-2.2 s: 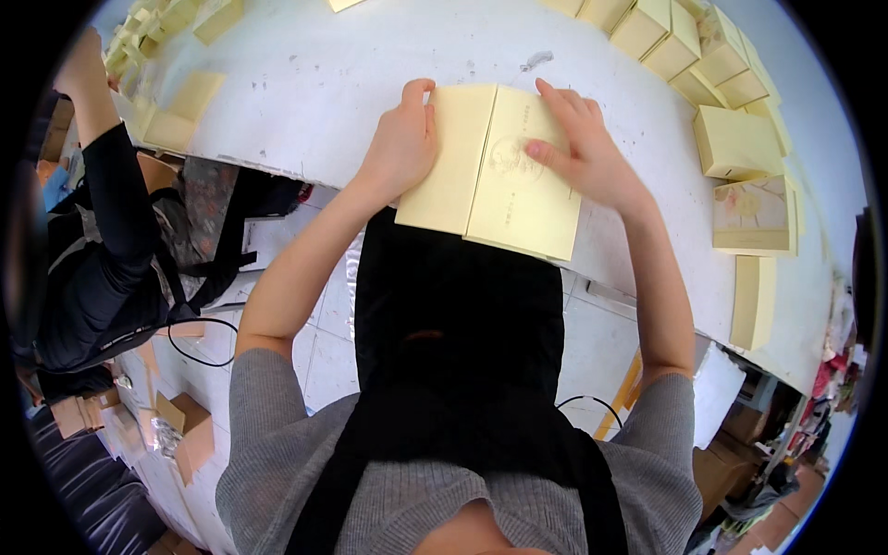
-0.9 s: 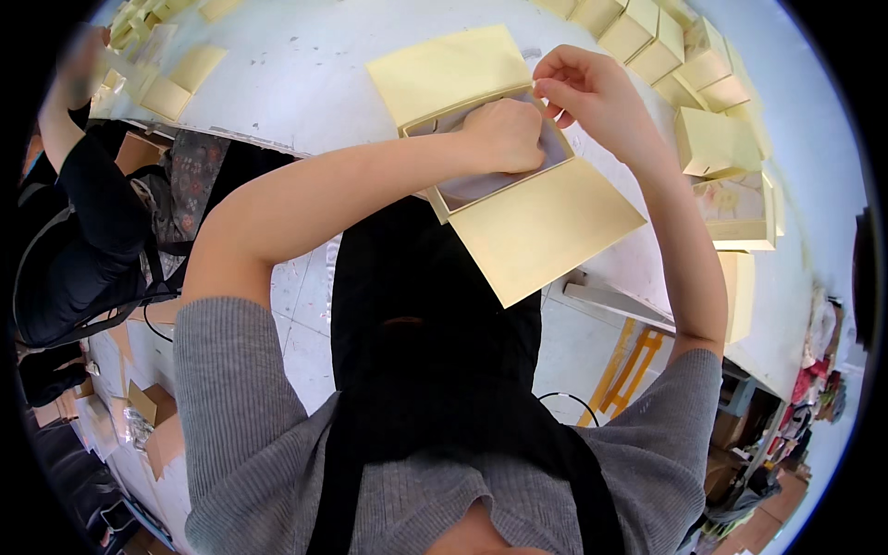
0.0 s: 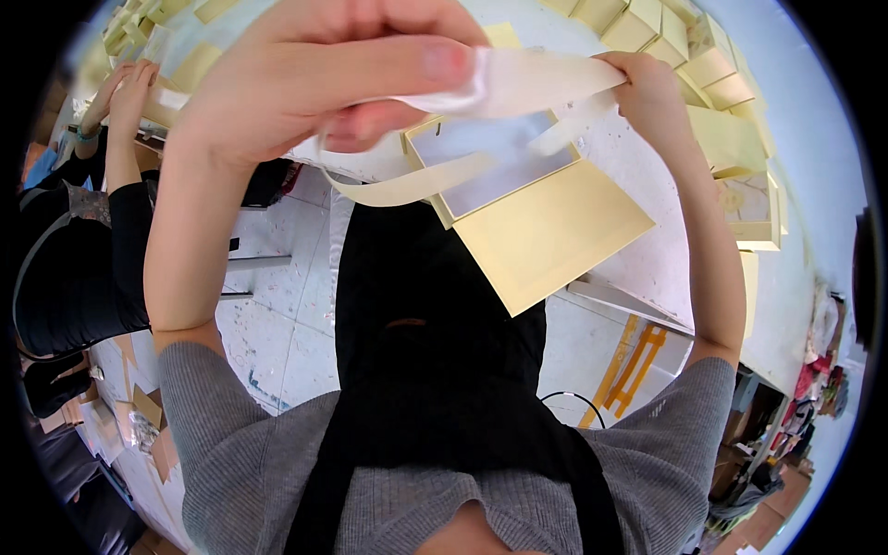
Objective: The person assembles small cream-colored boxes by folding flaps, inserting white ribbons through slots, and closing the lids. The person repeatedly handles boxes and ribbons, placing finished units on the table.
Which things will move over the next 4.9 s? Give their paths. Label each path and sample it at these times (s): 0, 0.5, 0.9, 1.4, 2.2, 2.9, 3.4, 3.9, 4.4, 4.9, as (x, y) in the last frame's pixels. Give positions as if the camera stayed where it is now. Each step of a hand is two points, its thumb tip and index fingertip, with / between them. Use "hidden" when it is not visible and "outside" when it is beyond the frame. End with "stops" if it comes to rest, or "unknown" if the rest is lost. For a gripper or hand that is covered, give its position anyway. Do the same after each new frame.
cream gift box: (493, 164) (493, 164) (493, 164) (493, 157) (490, 163) (514, 150) (514, 150) (514, 150) (507, 149) (517, 157)
white satin ribbon: (486, 83) (514, 125) (483, 136) (434, 131) (448, 174) (436, 119) (416, 82) (508, 66) (502, 171) (499, 177)
left hand: (427, 72)/(443, 85) (507, 102)/(495, 113) (482, 102)/(464, 102) (419, 36)/(415, 26) (497, 112)/(503, 108) (477, 87)/(476, 85) (317, 80)/(307, 93) (479, 57)/(470, 57) (423, 65)/(412, 71) (455, 108)/(441, 119)
right hand: (622, 77)/(591, 60) (580, 74)/(558, 45) (602, 117)/(536, 47) (531, 109)/(543, 126) (517, 109)/(527, 119) (506, 138)/(495, 115) (581, 131)/(597, 135) (528, 115)/(496, 76) (499, 128)/(511, 150) (504, 145)/(521, 161)

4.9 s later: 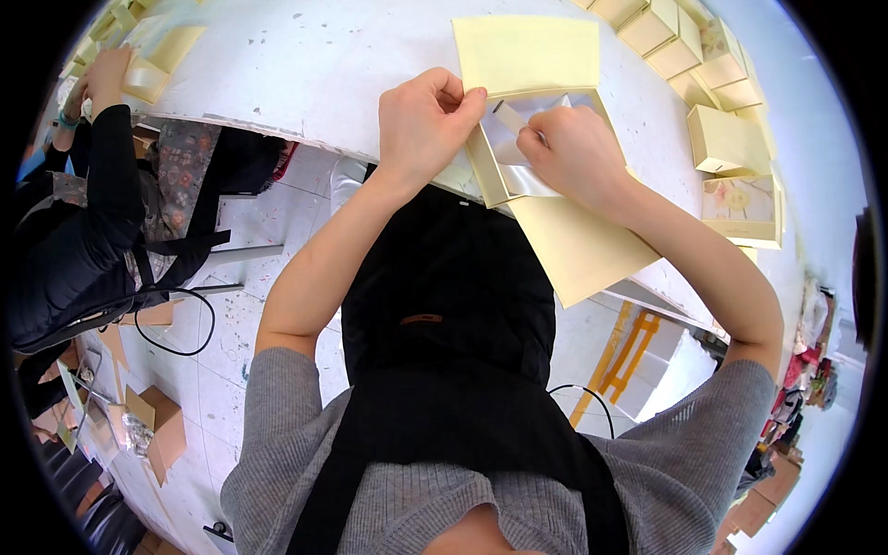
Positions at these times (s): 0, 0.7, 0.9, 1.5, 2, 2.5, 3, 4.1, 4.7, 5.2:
cream gift box: (541, 147) (548, 152) (565, 174) (572, 181) (574, 187) (578, 186) (580, 188) (574, 192) (482, 67) outside
white satin ribbon: (522, 166) (521, 169) (551, 184) (560, 199) (603, 166) (604, 170) (557, 203) (520, 103) (269, 118) (192, 74)
left hand: (480, 93)/(463, 104) (485, 105)/(466, 117) (500, 157)/(476, 169) (495, 167)/(481, 183) (498, 166)/(480, 185) (501, 168)/(484, 185) (501, 170)/(482, 187) (493, 90)/(494, 88) (203, 150)/(199, 147) (310, 243)/(284, 233)
right hand: (529, 134)/(543, 152) (532, 131)/(539, 139) (567, 155)/(557, 154) (550, 183)/(561, 189) (548, 198)/(558, 209) (541, 199)/(548, 208) (544, 194)/(553, 205) (564, 210)/(569, 180) (537, 137)/(522, 130) outside

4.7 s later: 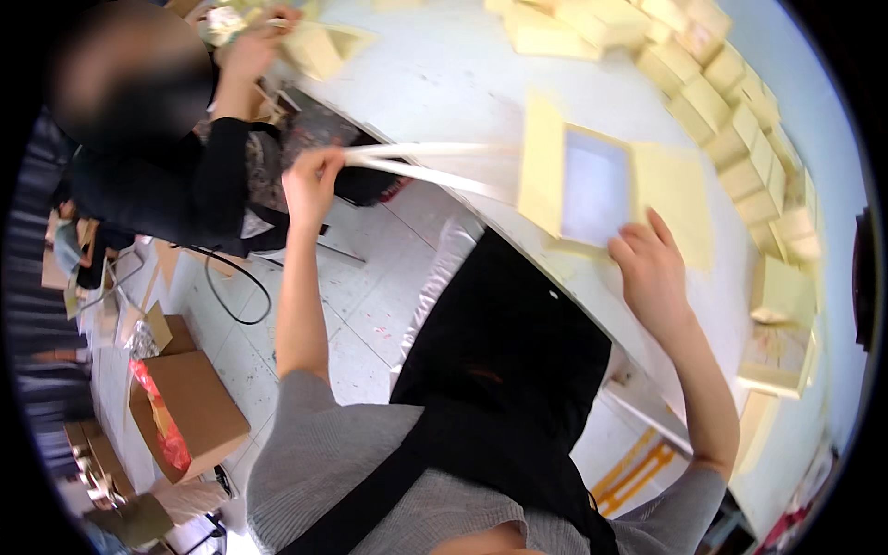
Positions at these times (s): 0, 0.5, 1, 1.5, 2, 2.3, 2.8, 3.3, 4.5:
cream gift box: (597, 190) (415, 40) stops
white satin ribbon: (409, 161) (354, 92) stops
cream gift box: hidden (609, 27) (675, 174) (606, 266) (572, 276) (572, 264) (572, 262) (580, 260) (577, 256)
white satin ribbon: hidden hidden hidden hidden hidden hidden (576, 263) (576, 255) (612, 321)
left hand: (337, 158)/(335, 154) (400, 277)/(381, 260) (582, 236)/(569, 180) (635, 240)/(661, 202) (626, 253)/(627, 245) (634, 229)/(642, 224) (619, 157)/(599, 152) (655, 209)/(649, 174) (607, 325)/(614, 313)
right hand: (620, 254)/(610, 245) (597, 7)/(598, 9) (705, 233)/(705, 200) (635, 268)/(664, 210) (597, 292)/(641, 235) (586, 286)/(638, 250) (642, 319)/(653, 311) (653, 349)/(636, 341) (674, 186)/(655, 205)

